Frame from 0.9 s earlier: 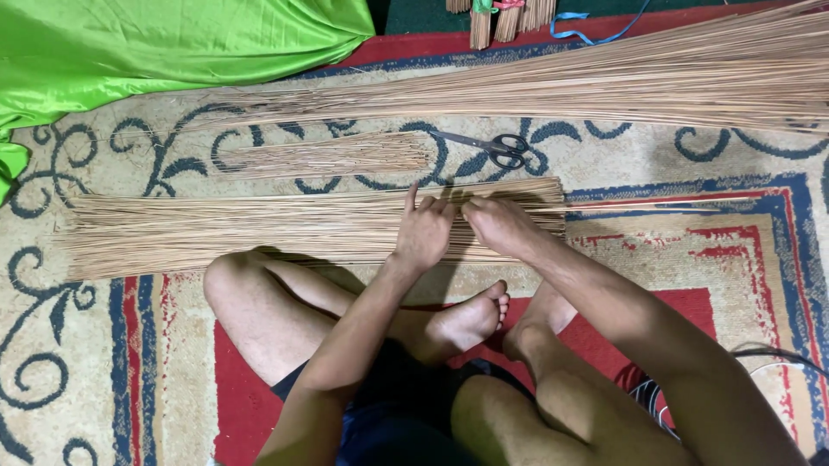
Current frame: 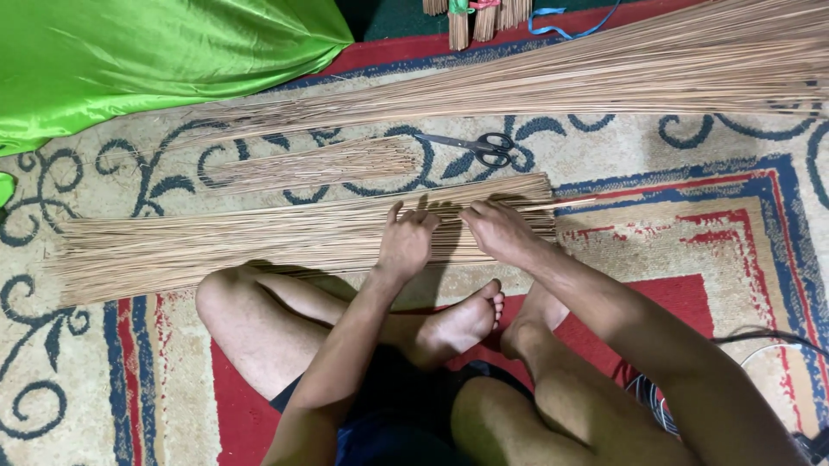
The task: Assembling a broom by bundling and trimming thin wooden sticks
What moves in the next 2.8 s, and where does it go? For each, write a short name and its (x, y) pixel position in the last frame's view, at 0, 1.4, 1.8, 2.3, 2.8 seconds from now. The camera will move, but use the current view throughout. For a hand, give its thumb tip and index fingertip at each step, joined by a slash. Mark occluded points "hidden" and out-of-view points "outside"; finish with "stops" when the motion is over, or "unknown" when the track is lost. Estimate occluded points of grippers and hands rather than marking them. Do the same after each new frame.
medium-length bundle of thin wooden sticks: (311, 238) (308, 240) (309, 239) (299, 237) (288, 236)
left hand: (436, 229)/(435, 228) (408, 229)/(404, 221) (417, 232)/(410, 201) (419, 234)/(412, 200) (390, 183)/(383, 163)
right hand: (470, 227)/(465, 222) (553, 211)/(554, 200) (552, 183)/(554, 190) (543, 174)/(558, 171) (454, 159)/(460, 146)

